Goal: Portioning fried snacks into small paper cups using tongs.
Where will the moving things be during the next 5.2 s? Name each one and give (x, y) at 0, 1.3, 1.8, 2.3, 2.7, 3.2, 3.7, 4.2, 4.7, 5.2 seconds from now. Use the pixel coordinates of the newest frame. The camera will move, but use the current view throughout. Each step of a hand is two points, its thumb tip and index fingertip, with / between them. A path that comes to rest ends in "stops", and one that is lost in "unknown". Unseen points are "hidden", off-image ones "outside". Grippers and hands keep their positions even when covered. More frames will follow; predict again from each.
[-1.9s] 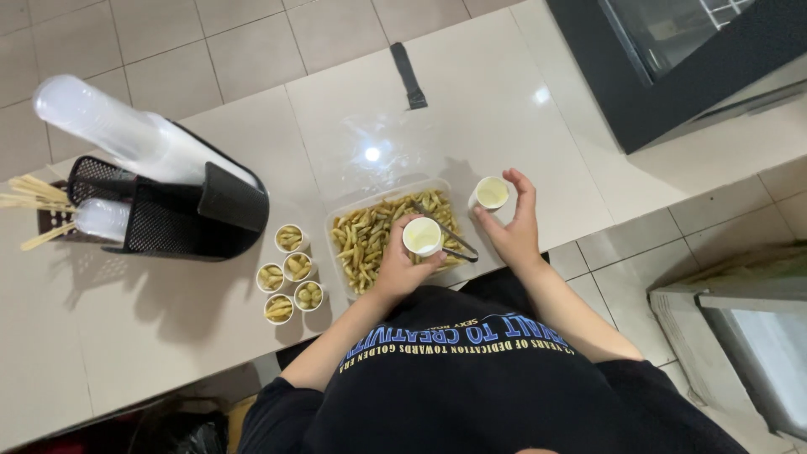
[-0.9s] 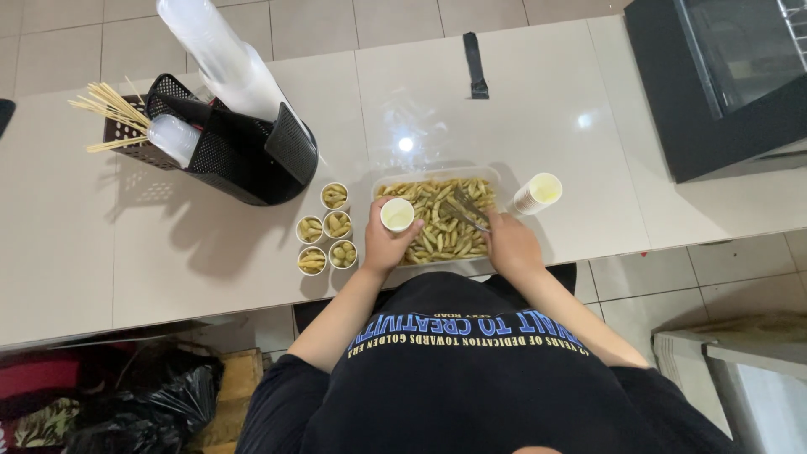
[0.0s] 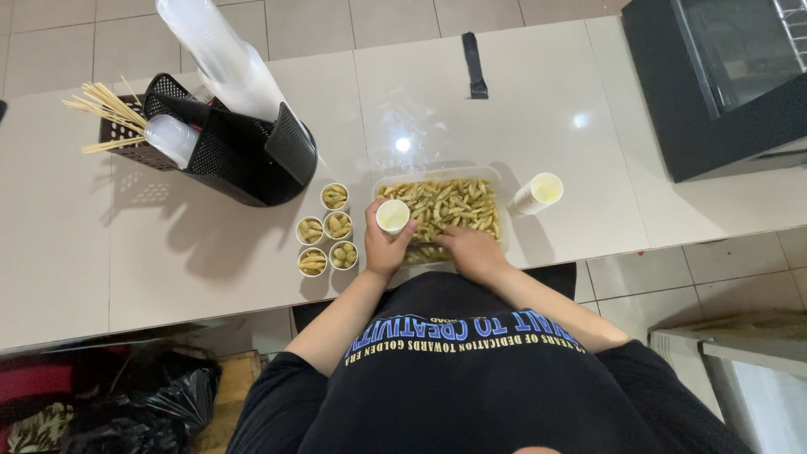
white paper cup: (392, 217) (395, 219) (396, 218) (396, 219) (391, 217) (394, 218) (398, 219) (400, 221) (414, 231) (413, 230)
metal tongs: (429, 247) (450, 226) (492, 191) (455, 229) (438, 237) (465, 208) (483, 205) (456, 228) (469, 220) (456, 212)
left hand: (415, 221)/(387, 201) (417, 225)/(391, 203) (417, 224)/(390, 203) (416, 224)/(391, 203) (414, 223)/(387, 203) (416, 223)/(389, 202) (420, 225)/(392, 203) (421, 227)/(397, 206) (434, 242)/(416, 217) (434, 239)/(414, 214)
right hand: (455, 252)/(436, 241) (464, 245)/(461, 234) (502, 211)/(504, 200) (472, 242)/(466, 235) (458, 251)/(450, 240) (476, 228)/(473, 214) (491, 229)/(490, 215) (472, 243)/(466, 230) (482, 235)/(479, 223) (467, 230)/(469, 215)

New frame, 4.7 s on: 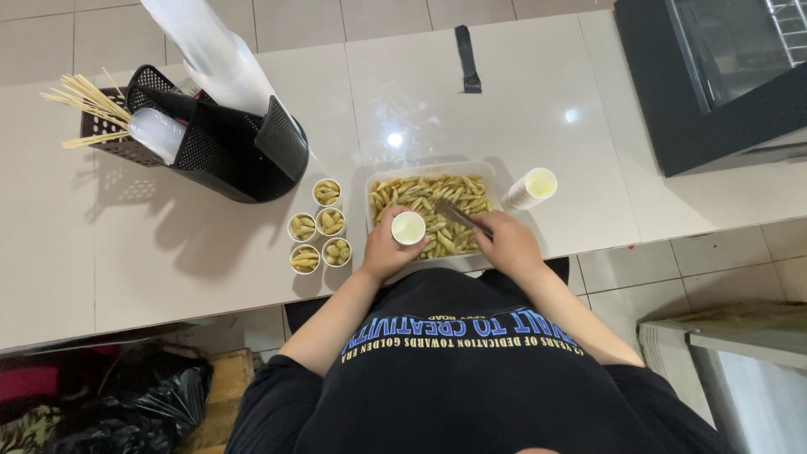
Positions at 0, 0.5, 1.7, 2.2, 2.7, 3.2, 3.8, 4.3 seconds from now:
metal tongs: (463, 218) (451, 210) (437, 220) (463, 251) (432, 252) (467, 203) (464, 202) (456, 238)
right hand: (476, 232)/(473, 220) (461, 227)/(462, 212) (461, 237)/(454, 221) (487, 258)/(476, 244) (457, 257)/(440, 247) (486, 221)/(478, 202) (480, 222)/(481, 210) (474, 246)/(468, 235)

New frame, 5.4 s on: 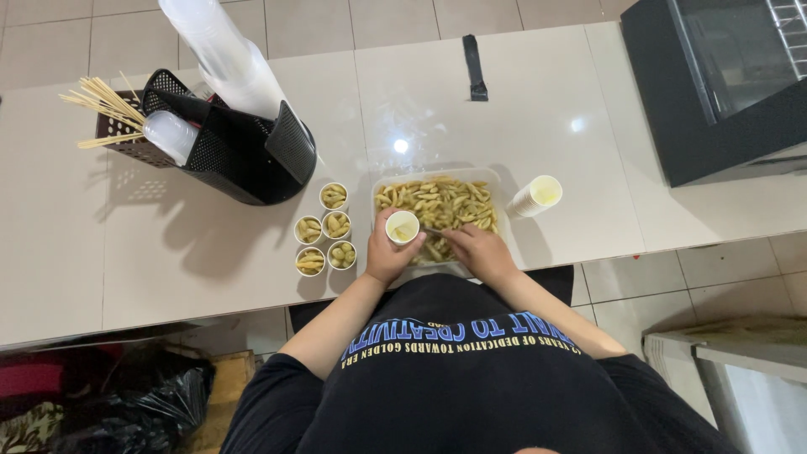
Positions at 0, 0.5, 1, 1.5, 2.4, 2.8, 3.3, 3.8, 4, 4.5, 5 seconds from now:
metal tongs: (435, 232) (470, 211) (486, 206) (453, 232) (449, 212) (466, 209) (474, 201) (442, 216) (459, 209) (465, 233) (474, 251)
right hand: (450, 243)/(445, 234) (485, 228)/(483, 216) (493, 218)/(494, 207) (470, 245)/(468, 233) (467, 222)/(466, 215) (486, 220)/(484, 213) (496, 216)/(492, 211) (472, 233)/(465, 220) (481, 226)/(479, 212) (487, 244)/(481, 230) (486, 255)/(476, 248)

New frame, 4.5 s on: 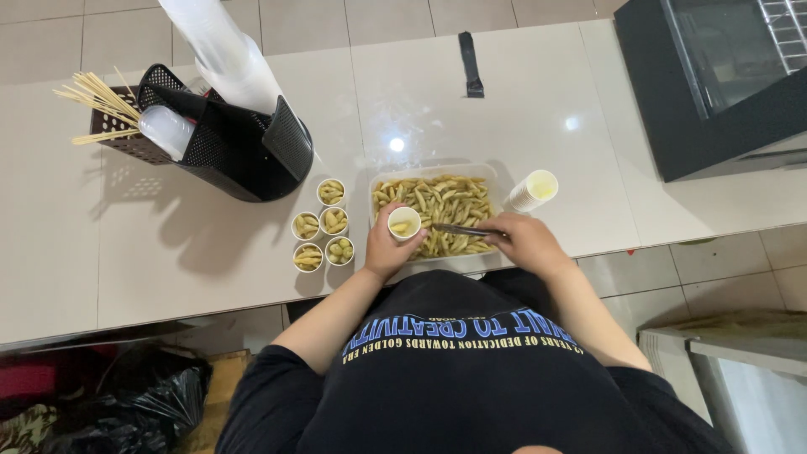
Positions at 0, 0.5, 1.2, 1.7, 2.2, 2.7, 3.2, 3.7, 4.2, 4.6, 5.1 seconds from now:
metal tongs: (464, 230) (474, 248) (437, 226) (470, 202) (479, 201) (447, 234) (435, 230) (490, 197) (463, 217) (436, 199) (426, 203)
right hand: (486, 240)/(480, 227) (485, 251)/(475, 245) (454, 239)/(445, 224) (485, 219)/(483, 205) (489, 220)/(488, 204) (471, 247)/(461, 234) (450, 242)/(444, 228) (503, 212)/(502, 202) (477, 229)/(473, 219) (456, 208)/(454, 202) (444, 213)/(444, 212)

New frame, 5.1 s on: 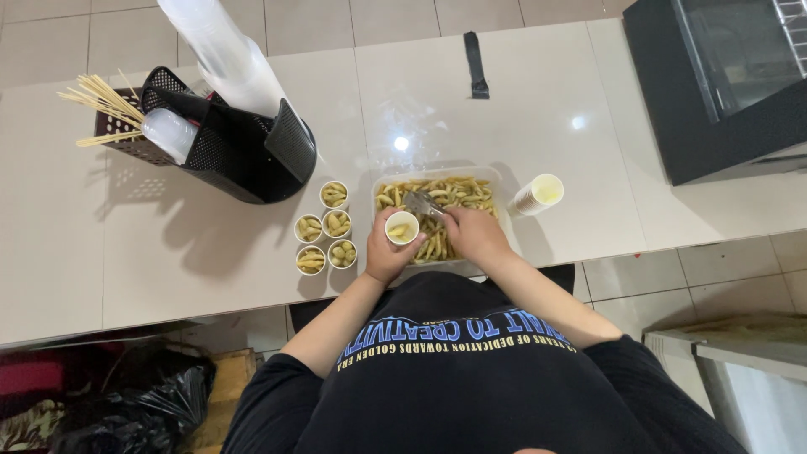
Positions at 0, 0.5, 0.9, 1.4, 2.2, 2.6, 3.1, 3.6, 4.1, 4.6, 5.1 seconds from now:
metal tongs: (426, 207) (427, 202) (425, 207) (455, 204) (472, 230) (501, 252) (432, 251) (454, 218) (496, 202) (464, 247) (501, 247)
right hand: (445, 217)/(445, 216) (442, 212)/(440, 206) (440, 219)/(439, 212) (486, 222)/(478, 206) (488, 245)/(484, 231) (524, 257)/(514, 246) (450, 256)/(441, 246) (477, 234)/(474, 221) (506, 218)/(507, 208) (478, 255)/(476, 245) (509, 254)/(499, 245)

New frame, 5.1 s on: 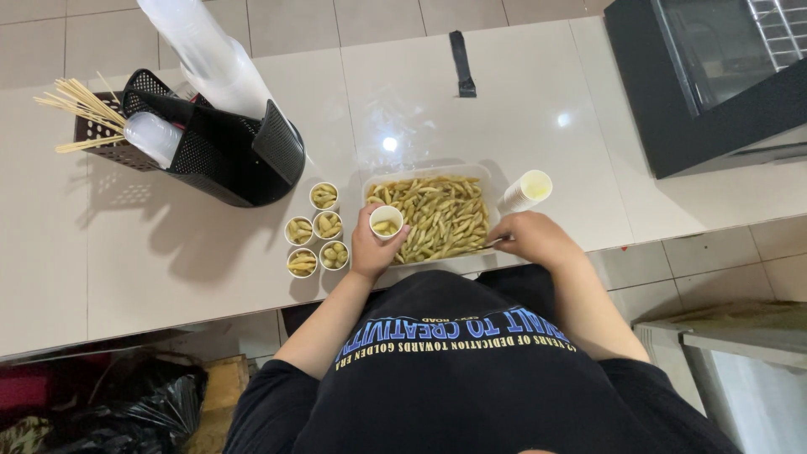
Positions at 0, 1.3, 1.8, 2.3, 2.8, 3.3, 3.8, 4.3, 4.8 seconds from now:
metal tongs: (492, 242) (463, 204) (471, 201) (451, 221) (428, 230) (470, 202) (429, 209) (458, 203) (439, 215)
right hand: (500, 249)/(490, 240) (481, 218)/(483, 208) (479, 215)/(481, 206) (466, 232)/(467, 224) (446, 240)/(444, 230) (485, 216)/(486, 208) (445, 229)/(445, 209) (472, 220)/(473, 206) (461, 225)/(463, 221)

